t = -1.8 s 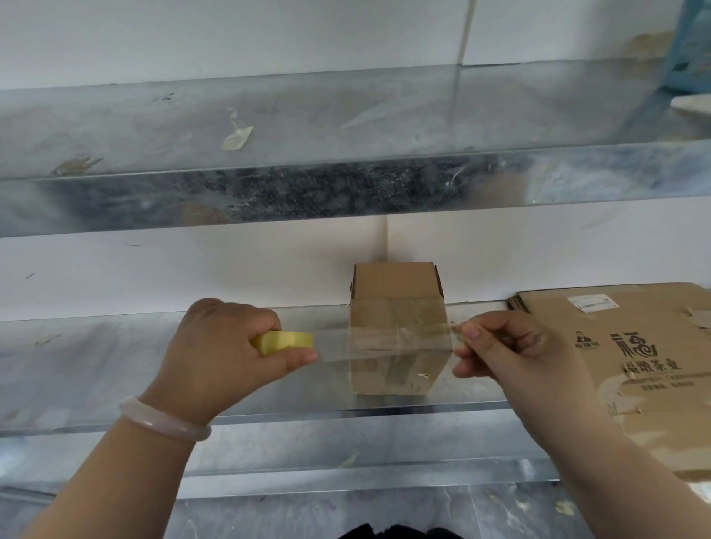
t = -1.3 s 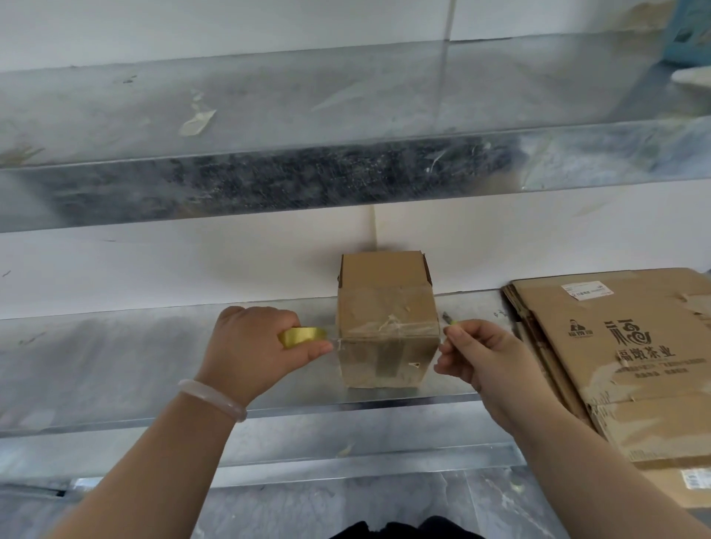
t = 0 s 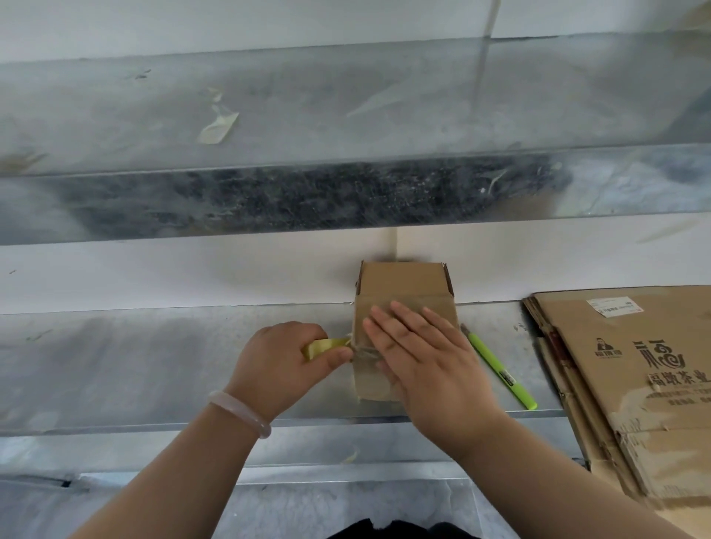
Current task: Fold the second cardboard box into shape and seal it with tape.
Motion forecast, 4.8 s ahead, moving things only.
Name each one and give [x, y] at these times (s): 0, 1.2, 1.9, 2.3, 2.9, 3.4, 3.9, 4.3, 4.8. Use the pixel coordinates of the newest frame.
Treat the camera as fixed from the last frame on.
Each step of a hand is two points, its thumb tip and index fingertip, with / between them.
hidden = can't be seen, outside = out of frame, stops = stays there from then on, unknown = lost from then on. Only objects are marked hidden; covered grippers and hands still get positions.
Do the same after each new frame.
yellow tape roll: [324, 349] [318, 358] [350, 394] [352, 408] [357, 428] [314, 370] [282, 379] [283, 389] [283, 389]
green utility knife: [499, 368] [499, 368] [560, 367] [414, 435] [387, 402] [405, 406] [510, 334] [545, 388] [545, 388]
left hand: [349, 347]/[318, 359] [342, 358]/[343, 354] [366, 384]/[366, 367] [357, 395]/[360, 394] [359, 386]/[364, 394] [319, 359]/[319, 360] [312, 402]/[315, 410] [335, 379]/[324, 342] [379, 353]/[360, 319]
right hand: [387, 359]/[374, 320] [480, 332]/[473, 294] [542, 389]/[524, 374] [436, 461]/[424, 406] [439, 454]/[413, 377] [438, 457]/[411, 386] [521, 363]/[511, 336] [503, 326]/[496, 294] [461, 329]/[459, 297]

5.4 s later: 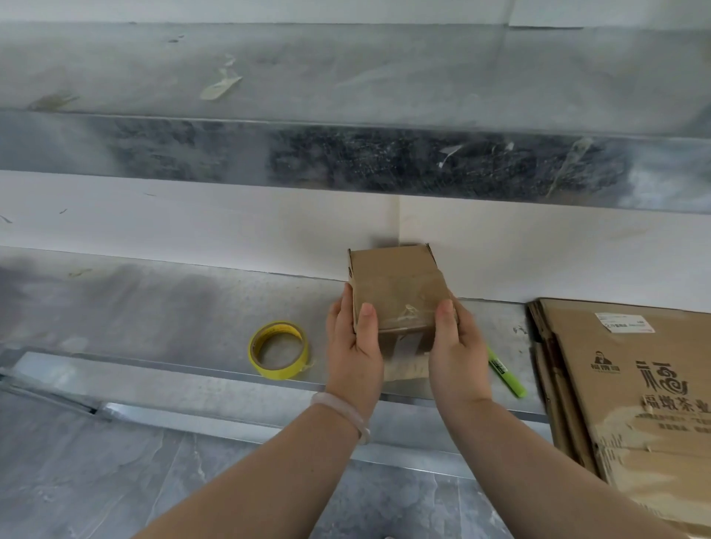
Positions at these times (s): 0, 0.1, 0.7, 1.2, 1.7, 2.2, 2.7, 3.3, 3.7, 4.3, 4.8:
small plain cardboard box: [400, 311] [401, 312] [401, 311] [423, 352] [402, 353] [400, 383] [408, 365] [404, 354] [405, 357] [404, 357] [416, 336]
left hand: [369, 303]/[358, 281] [367, 308]/[353, 280] [417, 348]/[407, 266] [372, 319]/[355, 264] [366, 328]/[340, 285] [375, 340]/[368, 335] [384, 344]/[369, 310] [390, 346]/[381, 315] [375, 343]/[360, 307] [372, 334]/[346, 307] [372, 315]/[332, 275]
right hand: [443, 301]/[427, 286] [448, 307]/[433, 287] [469, 321]/[484, 284] [485, 355]/[509, 329] [444, 331]/[472, 306] [435, 339]/[440, 348] [438, 325]/[438, 323] [416, 360]/[419, 318] [432, 353]/[456, 314] [438, 342]/[482, 318] [503, 324]/[500, 294]

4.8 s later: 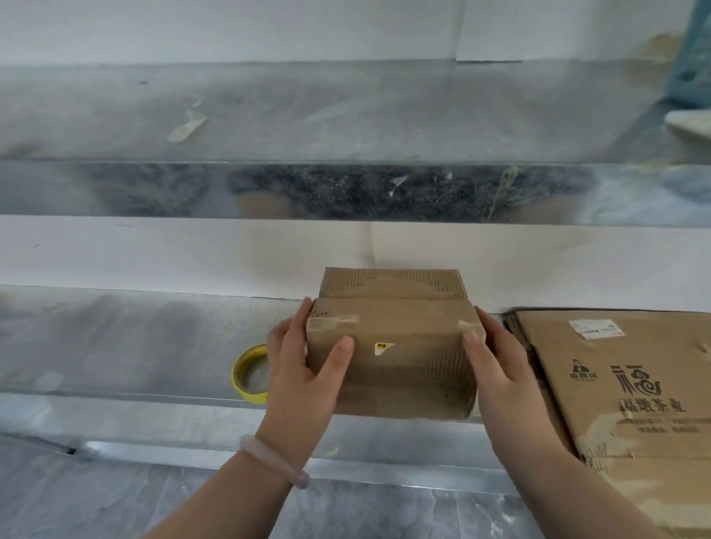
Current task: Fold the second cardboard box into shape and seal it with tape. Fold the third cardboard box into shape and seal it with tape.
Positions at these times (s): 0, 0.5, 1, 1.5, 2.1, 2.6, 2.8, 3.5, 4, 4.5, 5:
small plain cardboard box: [394, 350] [383, 357] [385, 365] [364, 349] [137, 368] outside outside outside outside outside hidden
left hand: [349, 332]/[309, 296] [313, 391]/[309, 353] [362, 366]/[325, 334] [266, 355]/[281, 354] outside outside outside outside outside outside [312, 530]/[343, 462]
right hand: [472, 333]/[470, 304] [449, 376]/[432, 363] [410, 365]/[442, 342] [441, 330]/[419, 337] [121, 316]/[117, 319] outside outside outside outside outside/[29, 366] outside

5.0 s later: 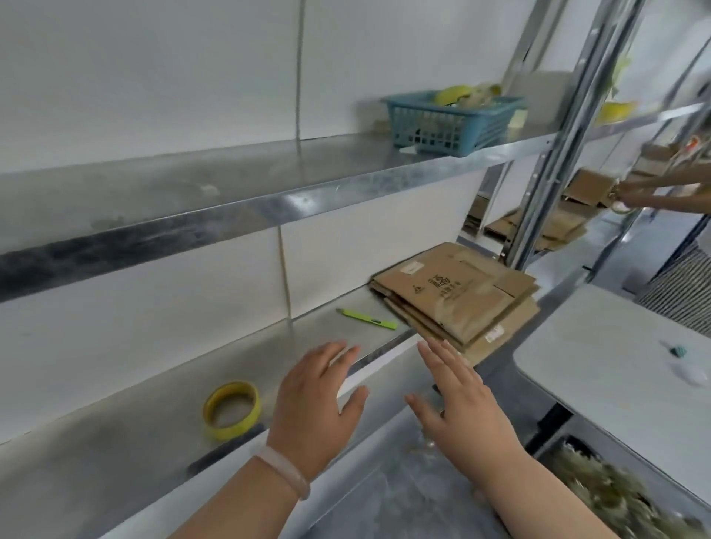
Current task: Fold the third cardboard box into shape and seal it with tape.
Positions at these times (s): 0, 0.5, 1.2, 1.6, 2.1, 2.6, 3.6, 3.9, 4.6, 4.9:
printed cardboard box with white labels: [455, 289] [455, 289] [462, 289] [455, 285] [397, 273] [365, 283] [364, 280] [357, 286] [348, 305] [343, 308]
left hand: [363, 386]/[355, 351] [431, 303]/[425, 280] [433, 302]/[416, 295] [416, 304]/[407, 296] [346, 293]/[340, 284] [332, 306]/[282, 279] [312, 288]/[300, 290] [313, 300]/[291, 286] [302, 315]/[274, 293] [279, 311]/[263, 303]
right hand: [409, 389]/[423, 333] [480, 317]/[493, 292] [507, 277]/[508, 274] [503, 266]/[500, 263] [443, 258]/[440, 247] [410, 266]/[414, 229] [394, 253]/[372, 236] [386, 266]/[369, 250] [371, 281]/[358, 232] [366, 266]/[357, 263]

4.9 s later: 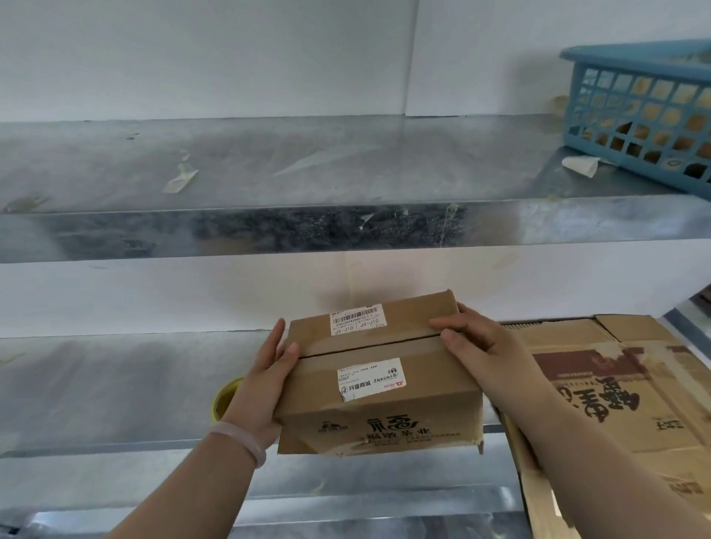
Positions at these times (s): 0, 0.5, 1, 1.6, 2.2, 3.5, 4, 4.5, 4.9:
yellow tape roll: [227, 400] [227, 400] [227, 400] [227, 400] [227, 400] [226, 407] [320, 308] [383, 319] [384, 319]
printed cardboard box with white labels: [379, 376] [346, 354] [346, 355] [398, 347] [380, 368] [383, 375] stops
left hand: [302, 340]/[296, 319] [265, 306]/[259, 280] [270, 303]/[263, 280] [323, 301]/[314, 280] [311, 323]/[302, 299] [228, 441]/[223, 415] [299, 307]/[312, 308] [390, 299]/[397, 305] [399, 296]/[404, 300]
right hand: [440, 330]/[428, 320] [430, 309]/[418, 298] [429, 308]/[417, 296] [473, 300]/[462, 287] [441, 336]/[429, 323] [406, 349]/[404, 311] [405, 347]/[403, 310] [424, 299]/[408, 315] [432, 289]/[430, 302]

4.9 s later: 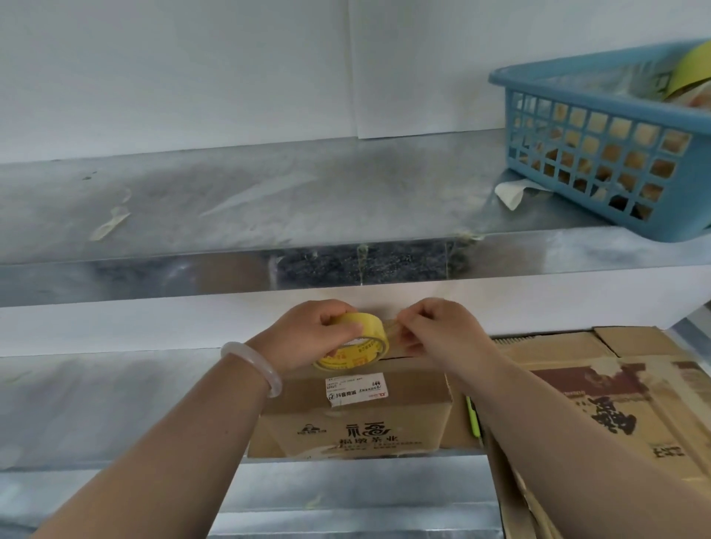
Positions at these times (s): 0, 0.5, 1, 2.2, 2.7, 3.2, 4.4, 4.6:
yellow tape roll: [351, 341] [364, 336] [360, 340] [414, 333] [423, 331] [417, 331] [285, 333] [251, 349]
left hand: [361, 320]/[366, 324] [372, 320]/[360, 333] [362, 320]/[363, 320] [389, 316]/[379, 330] [395, 315]/[394, 322] [395, 309]/[386, 326] [298, 317]/[259, 333] [269, 325]/[225, 345]
right hand: [397, 311]/[395, 325] [392, 323]/[398, 332] [420, 324]/[427, 329] [445, 364]/[441, 372] [431, 375]/[422, 376] [431, 352]/[441, 309] [401, 385]/[404, 321] [401, 385]/[403, 320]

